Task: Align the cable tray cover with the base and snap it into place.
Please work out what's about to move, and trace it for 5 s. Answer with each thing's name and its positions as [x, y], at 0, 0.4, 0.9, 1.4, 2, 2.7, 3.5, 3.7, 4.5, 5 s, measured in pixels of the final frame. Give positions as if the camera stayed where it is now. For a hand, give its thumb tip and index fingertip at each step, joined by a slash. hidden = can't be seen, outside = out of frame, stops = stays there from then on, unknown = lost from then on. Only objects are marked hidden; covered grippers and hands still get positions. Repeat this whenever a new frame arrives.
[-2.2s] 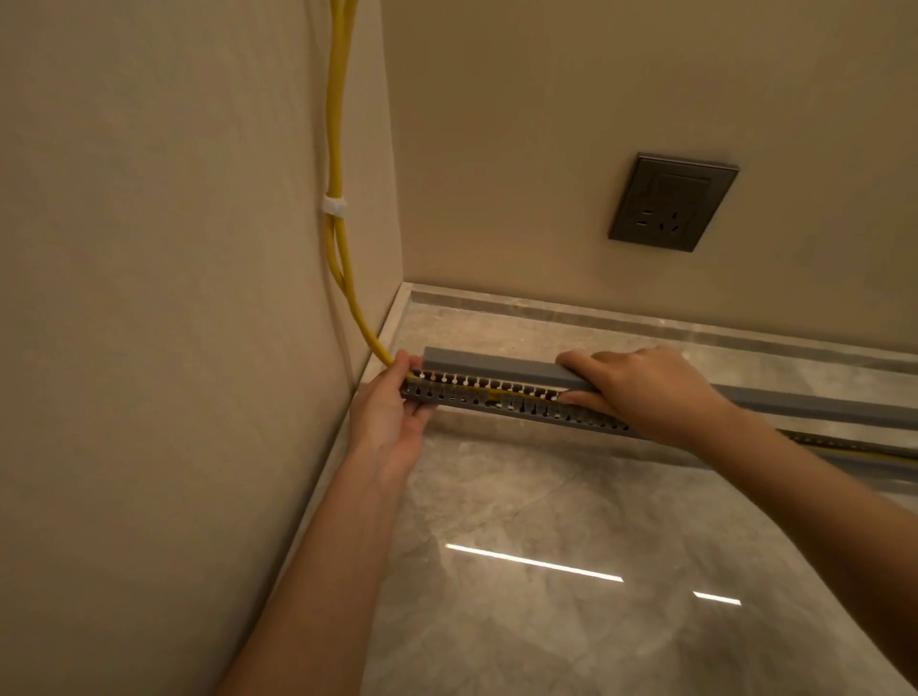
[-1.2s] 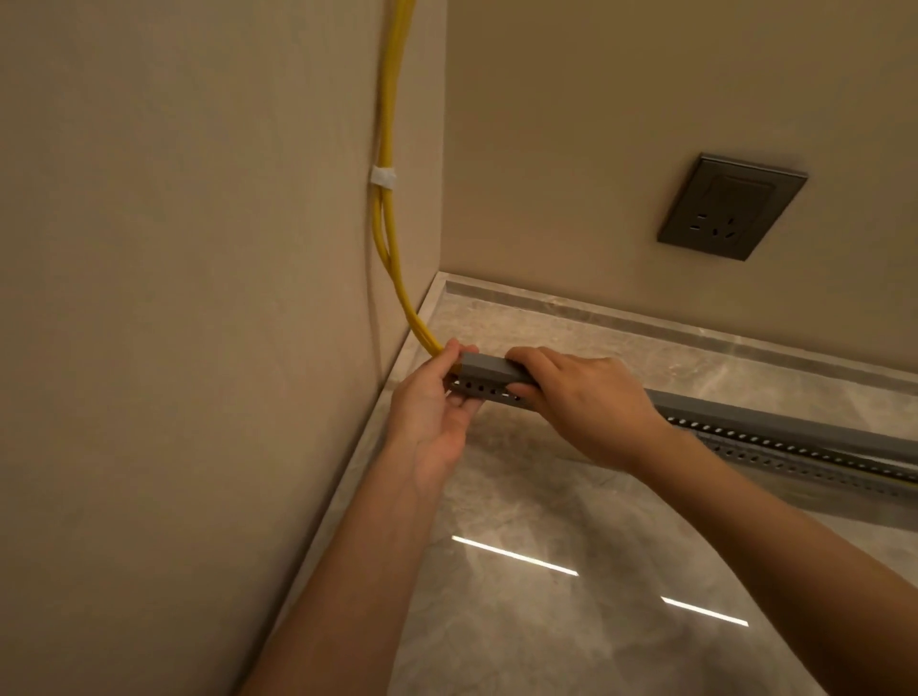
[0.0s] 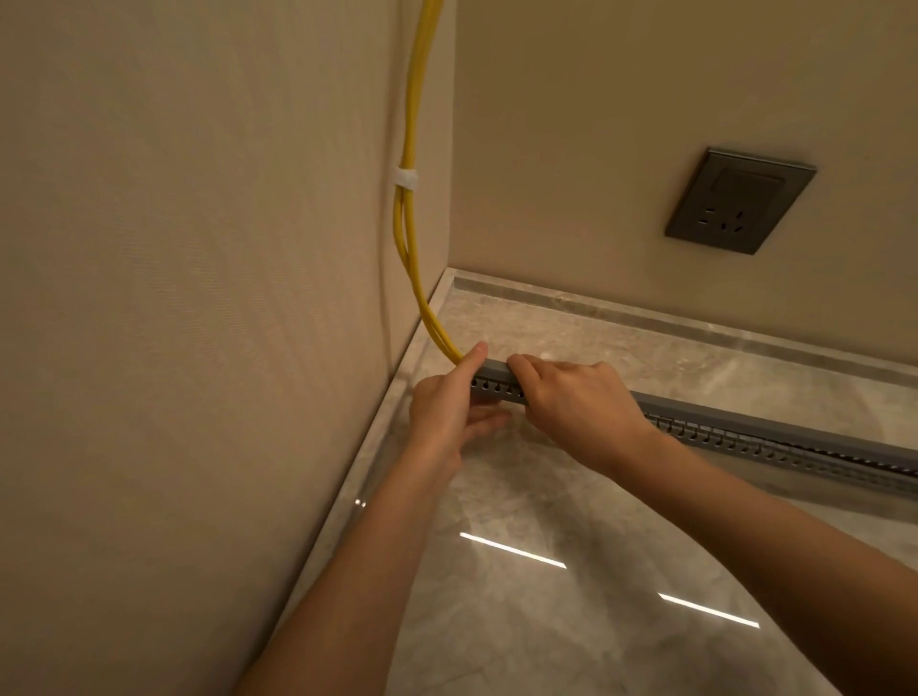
long grey cable tray cover: [696, 415] [706, 410] [712, 414] [717, 421] [692, 404] [729, 407] [714, 417] [713, 421] [718, 421] [764, 435]
grey slotted cable tray base: [696, 435] [705, 430] [712, 434] [709, 437] [691, 419] [727, 426] [727, 438] [726, 441] [716, 438] [745, 453]
left hand: [488, 344]/[493, 371] [489, 346]/[488, 375] [486, 351]/[488, 377] [487, 351]/[493, 381] [506, 276]/[501, 312] [518, 323]/[494, 369] [505, 346]/[496, 368] [506, 348]/[480, 385] [511, 323]/[484, 360] [530, 340]/[476, 372]
right hand: [533, 391]/[517, 365] [543, 392]/[537, 380] [532, 379]/[528, 379] [505, 322]/[536, 367] [505, 353]/[511, 383] [531, 350]/[540, 388] [534, 369]/[534, 382] [530, 373]/[535, 399] [523, 352]/[533, 373] [551, 363]/[594, 412]

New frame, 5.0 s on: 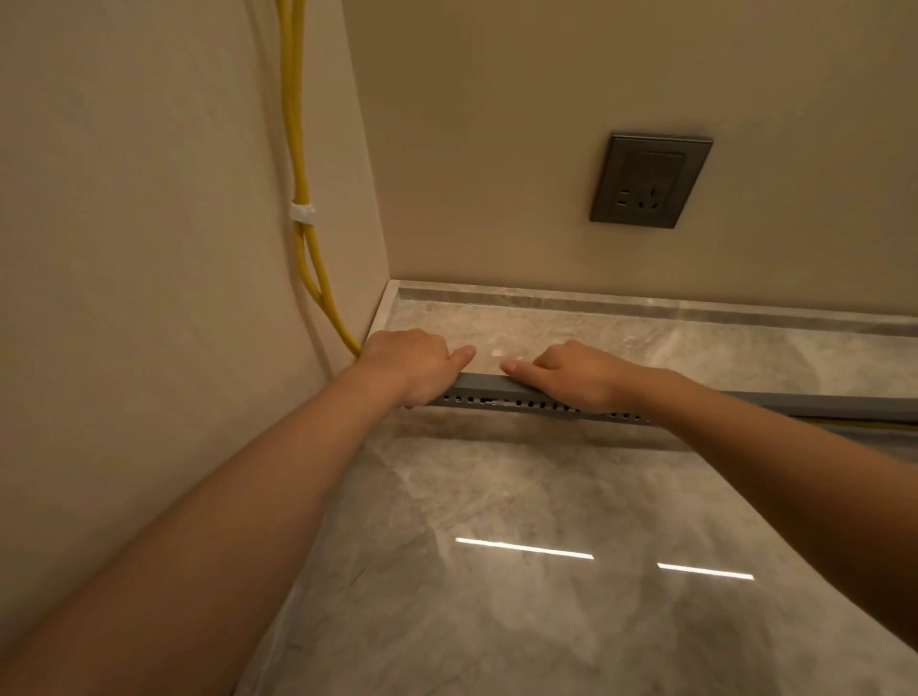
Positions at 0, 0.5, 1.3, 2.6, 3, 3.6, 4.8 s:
long grey cable tray cover: [703, 400] [705, 393] [758, 386] [785, 390] [796, 394] [800, 401] [794, 408]
grey slotted cable tray base: [688, 420] [705, 415] [756, 408] [782, 408] [797, 411] [802, 419] [795, 426]
left hand: [476, 340]/[428, 380] [536, 406]/[531, 366] [506, 380]/[512, 362] [549, 403]/[563, 387] [568, 381]/[576, 369] [608, 416]/[618, 408] [651, 402]/[645, 381]
right hand: [496, 361]/[547, 402] [549, 390]/[539, 368] [629, 387]/[624, 375] [655, 395]/[656, 379] [668, 387]/[659, 374] [656, 401]/[648, 381] [717, 407]/[702, 392]

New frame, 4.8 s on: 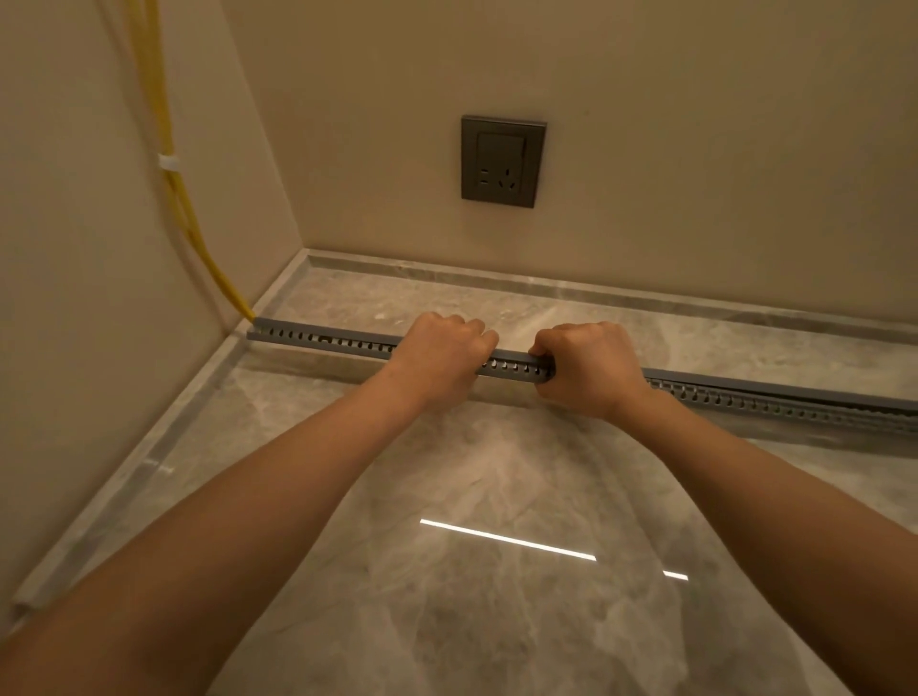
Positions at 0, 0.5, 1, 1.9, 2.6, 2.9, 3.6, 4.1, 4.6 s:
long grey cable tray cover: [602, 369] [614, 372] [605, 365] [608, 371] [600, 367] [598, 368] [591, 368] [611, 372] [626, 370]
grey slotted cable tray base: [602, 385] [615, 387] [605, 380] [608, 385] [599, 382] [597, 381] [593, 382] [609, 386] [628, 384]
left hand: [479, 357]/[478, 339] [534, 363]/[525, 346] [527, 364]/[517, 347] [554, 385]/[548, 371] [541, 381]/[540, 361] [534, 380]/[540, 363] [567, 394]/[578, 377] [567, 395]/[579, 371] [639, 386]/[633, 365]
right hand: [541, 366]/[533, 353] [535, 370]/[537, 356] [586, 381]/[583, 353] [570, 378]/[574, 359] [622, 382]/[619, 368] [613, 380]/[610, 367] [645, 400]/[634, 365] [669, 408]/[667, 380] [668, 396]/[671, 374]

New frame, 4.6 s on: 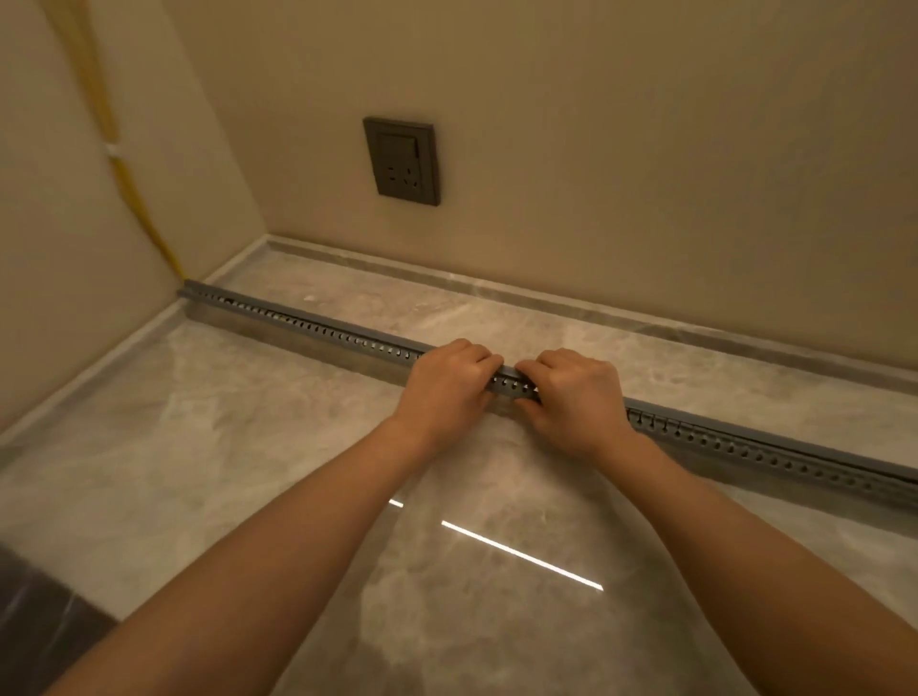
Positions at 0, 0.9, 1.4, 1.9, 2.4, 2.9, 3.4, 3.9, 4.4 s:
long grey cable tray cover: [480, 367] [474, 361] [476, 362] [479, 367] [478, 365] [479, 365] [470, 364] [486, 368] [517, 379]
grey slotted cable tray base: [480, 380] [472, 375] [474, 375] [474, 379] [473, 379] [474, 377] [464, 377] [480, 380] [513, 391]
left hand: [488, 383]/[489, 363] [514, 381]/[508, 367] [494, 398]/[493, 388] [554, 408]/[549, 396] [567, 401]/[560, 377] [571, 400]/[563, 377] [567, 402]/[557, 381] [576, 409]/[571, 395] [598, 419]/[589, 399]
right hand: [519, 397]/[527, 376] [584, 416]/[581, 387] [584, 407]/[582, 390] [572, 404]/[581, 391] [606, 422]/[608, 394] [625, 422]/[628, 392] [618, 424]/[623, 393] [608, 428]/[610, 394] [622, 423]/[618, 404]

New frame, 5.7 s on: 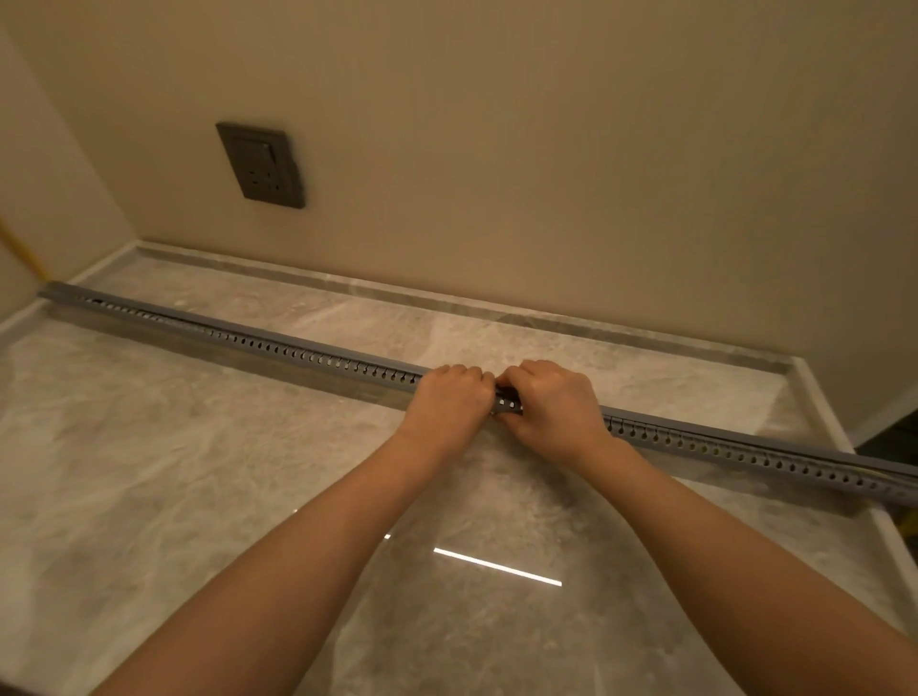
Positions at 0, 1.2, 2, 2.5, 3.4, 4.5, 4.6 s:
long grey cable tray cover: [366, 359] [378, 365] [384, 367] [388, 365] [392, 366] [402, 364] [404, 363]
grey slotted cable tray base: [363, 372] [375, 378] [381, 379] [385, 378] [389, 381] [398, 378] [400, 377]
left hand: [481, 382]/[484, 374] [483, 391]/[482, 382] [535, 404]/[530, 389] [534, 402]/[528, 393] [538, 414]/[534, 404] [505, 418]/[514, 408] [507, 414]/[516, 402]
right hand: [492, 402]/[503, 385] [540, 416]/[547, 393] [537, 414]/[550, 397] [536, 408]/[553, 394] [543, 419]/[549, 398] [553, 421]/[556, 396] [553, 419]/[554, 393]

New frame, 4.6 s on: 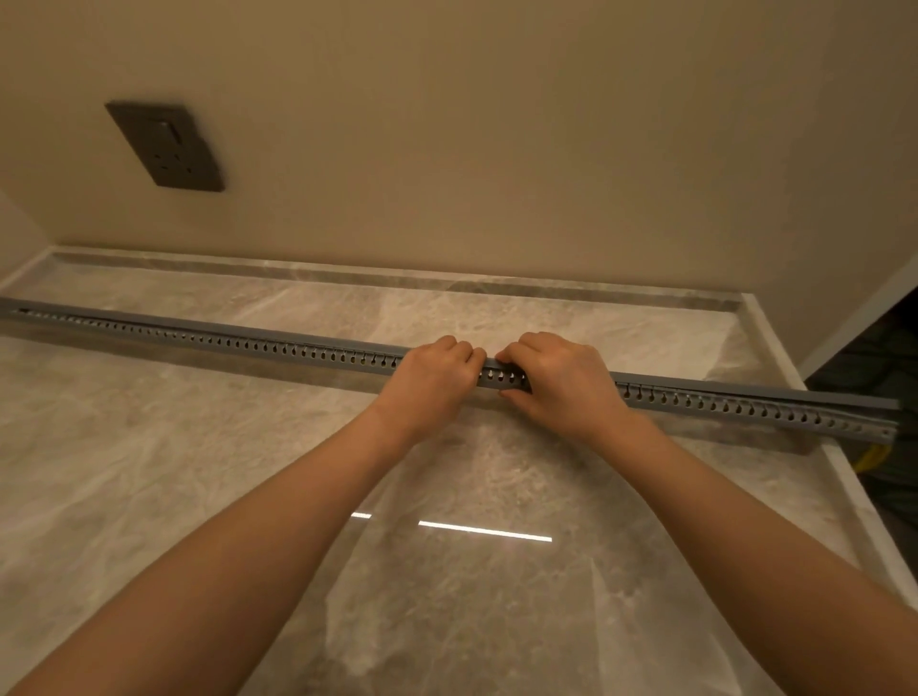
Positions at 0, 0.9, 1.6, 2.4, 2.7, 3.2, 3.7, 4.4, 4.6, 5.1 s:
long grey cable tray cover: [344, 344] [345, 332] [364, 318] [373, 325] [382, 322] [398, 325] [410, 321] [448, 329] [447, 328] [438, 338]
grey slotted cable tray base: [341, 359] [342, 346] [361, 331] [370, 338] [381, 335] [395, 339] [406, 333] [448, 342] [446, 342] [437, 351]
left hand: [459, 385]/[466, 371] [475, 360]/[473, 340] [527, 353]/[518, 337] [529, 359]/[516, 343] [574, 353]/[565, 348] [572, 351]/[562, 346] [568, 348]/[562, 349] [613, 387]/[627, 378] [612, 397]/[628, 381] [638, 365]/[640, 349]
right hand: [504, 384]/[503, 358] [548, 392]/[548, 361] [551, 368]/[546, 339] [581, 383]/[584, 352] [580, 373]/[586, 354] [628, 380]/[621, 349] [659, 376]/[665, 351] [669, 368]/[667, 353] [673, 382]/[680, 364] [736, 386]/[735, 365]

